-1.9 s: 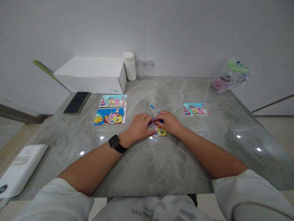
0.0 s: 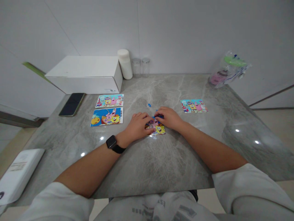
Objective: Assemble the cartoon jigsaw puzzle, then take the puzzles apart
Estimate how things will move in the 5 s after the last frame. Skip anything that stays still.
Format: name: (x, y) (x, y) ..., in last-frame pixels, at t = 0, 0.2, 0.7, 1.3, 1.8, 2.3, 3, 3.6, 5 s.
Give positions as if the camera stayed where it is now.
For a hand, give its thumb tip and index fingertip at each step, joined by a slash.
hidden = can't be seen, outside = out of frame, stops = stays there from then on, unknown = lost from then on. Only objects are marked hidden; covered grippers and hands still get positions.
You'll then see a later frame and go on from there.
pink puzzle piece: hidden hidden (153, 120) (154, 120) (162, 109) (166, 111) hidden hidden hidden
blue patterned puzzle piece: (157, 110) (157, 110) (157, 110) (157, 110) (157, 110) (157, 110) (159, 114) (157, 116) (153, 118)
left hand: (154, 130)/(154, 122) (155, 128)/(151, 120) (155, 130)/(152, 121) (155, 131)/(151, 122) (155, 131)/(151, 124) (154, 126)/(150, 123) (150, 119)/(150, 115) (156, 137)/(152, 123) (156, 134)/(152, 122)
right hand: (156, 118)/(155, 118) (156, 118)/(154, 118) (154, 123)/(154, 120) (155, 122)/(154, 120) (163, 109)/(162, 110) (166, 108)/(165, 108) (162, 115)/(159, 115) (157, 119)/(157, 119) (155, 119)/(154, 119)

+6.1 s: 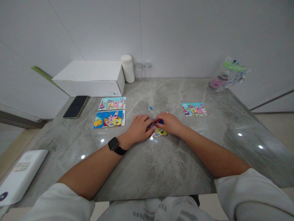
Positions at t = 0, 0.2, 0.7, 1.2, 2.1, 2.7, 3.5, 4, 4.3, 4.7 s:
left hand: (155, 129)/(154, 124) (152, 127)/(153, 125) (151, 126)/(152, 126) (152, 126)/(153, 126) (151, 128)/(153, 123) (150, 141)/(154, 127) (141, 136)/(146, 127) (138, 126)/(142, 120) (139, 126)/(141, 120) (141, 125)/(143, 119)
right hand: (156, 124)/(156, 123) (156, 125)/(155, 123) (156, 124)/(154, 123) (156, 125)/(154, 123) (156, 125)/(154, 124) (159, 133)/(154, 127) (162, 135)/(157, 128) (168, 112)/(166, 108) (167, 114)/(167, 113) (166, 114)/(166, 113)

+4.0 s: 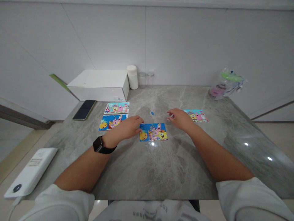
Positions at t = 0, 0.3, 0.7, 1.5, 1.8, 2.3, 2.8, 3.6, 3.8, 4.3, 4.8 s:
pink puzzle piece: (168, 119) (168, 119) (167, 118) (167, 121) (162, 118) (157, 123) (156, 128) stops
left hand: (140, 130)/(144, 124) (141, 129)/(143, 124) (142, 129)/(144, 123) (146, 127)/(147, 123) (146, 126)/(148, 121) (147, 129)/(150, 126) (155, 140)/(152, 127) stops
right hand: (168, 117)/(167, 113) (167, 119)/(168, 118) (166, 119)/(166, 118) (167, 121)/(168, 121) (164, 119)/(162, 118) (157, 126)/(157, 123) (157, 129)/(156, 129) (156, 130)/(154, 130) stops

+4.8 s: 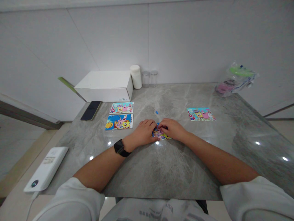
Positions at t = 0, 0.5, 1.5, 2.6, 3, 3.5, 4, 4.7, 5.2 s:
left hand: (160, 139)/(158, 128) (159, 140)/(159, 128) (160, 140)/(158, 129) (158, 138)/(159, 130) (158, 137)/(161, 133) (158, 137)/(161, 134) (149, 115)/(149, 117) (144, 113)/(144, 119) (147, 115)/(147, 119)
right hand: (161, 129)/(158, 130) (163, 127)/(158, 129) (159, 131)/(159, 130) (162, 125)/(161, 125) (163, 124)/(162, 125) (163, 127)/(161, 126) (166, 119)/(164, 119) (158, 114)/(157, 113) (156, 114)/(156, 113)

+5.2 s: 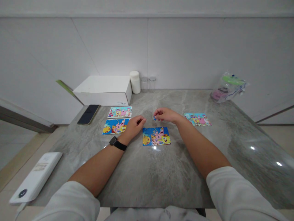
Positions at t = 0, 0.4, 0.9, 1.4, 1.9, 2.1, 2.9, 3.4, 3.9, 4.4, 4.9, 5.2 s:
blue puzzle piece: (155, 118) (150, 121) (153, 128) (152, 129) (152, 130) (152, 130) (152, 129) hidden hidden hidden hidden hidden
left hand: (145, 120)/(145, 123) (150, 123)/(149, 125) (152, 131)/(152, 130) (155, 139)/(150, 133) (154, 139)/(149, 133) (154, 139)/(149, 133) (154, 139)/(150, 132) (146, 120)/(145, 121) (146, 142)/(146, 132) (144, 145)/(147, 137) (145, 145)/(146, 135) (151, 147)/(152, 137)
right hand: (155, 119)/(154, 117) (151, 121)/(151, 120) (155, 127)/(154, 126) (157, 131)/(156, 131) (157, 132)/(156, 132) (157, 131)/(155, 132) (156, 131)/(154, 130) (167, 112)/(166, 112) (170, 141)/(166, 133) (170, 144)/(165, 135) (170, 144)/(165, 135) (175, 146)/(170, 137)

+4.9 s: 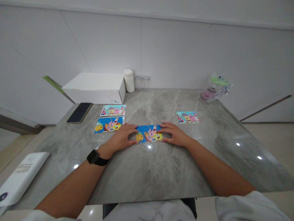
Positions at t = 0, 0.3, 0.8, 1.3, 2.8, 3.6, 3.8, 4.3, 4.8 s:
blue cartoon jigsaw puzzle: (149, 133) (154, 134) (182, 139) (194, 133) (193, 126) stops
left hand: (138, 143)/(139, 133) (143, 144)/(145, 134) (171, 148)/(171, 138) (188, 142)/(185, 135) (188, 134)/(185, 127) (188, 132)/(187, 126) (184, 125)/(183, 126) (145, 117)/(136, 128) (143, 126)/(135, 133)
right hand: (162, 141)/(158, 132) (167, 142)/(163, 134) (195, 149)/(190, 139) (208, 141)/(200, 132) (205, 133)/(199, 124) (207, 131)/(204, 121) (209, 123)/(205, 115) (161, 116)/(155, 118) (151, 126)/(148, 132)

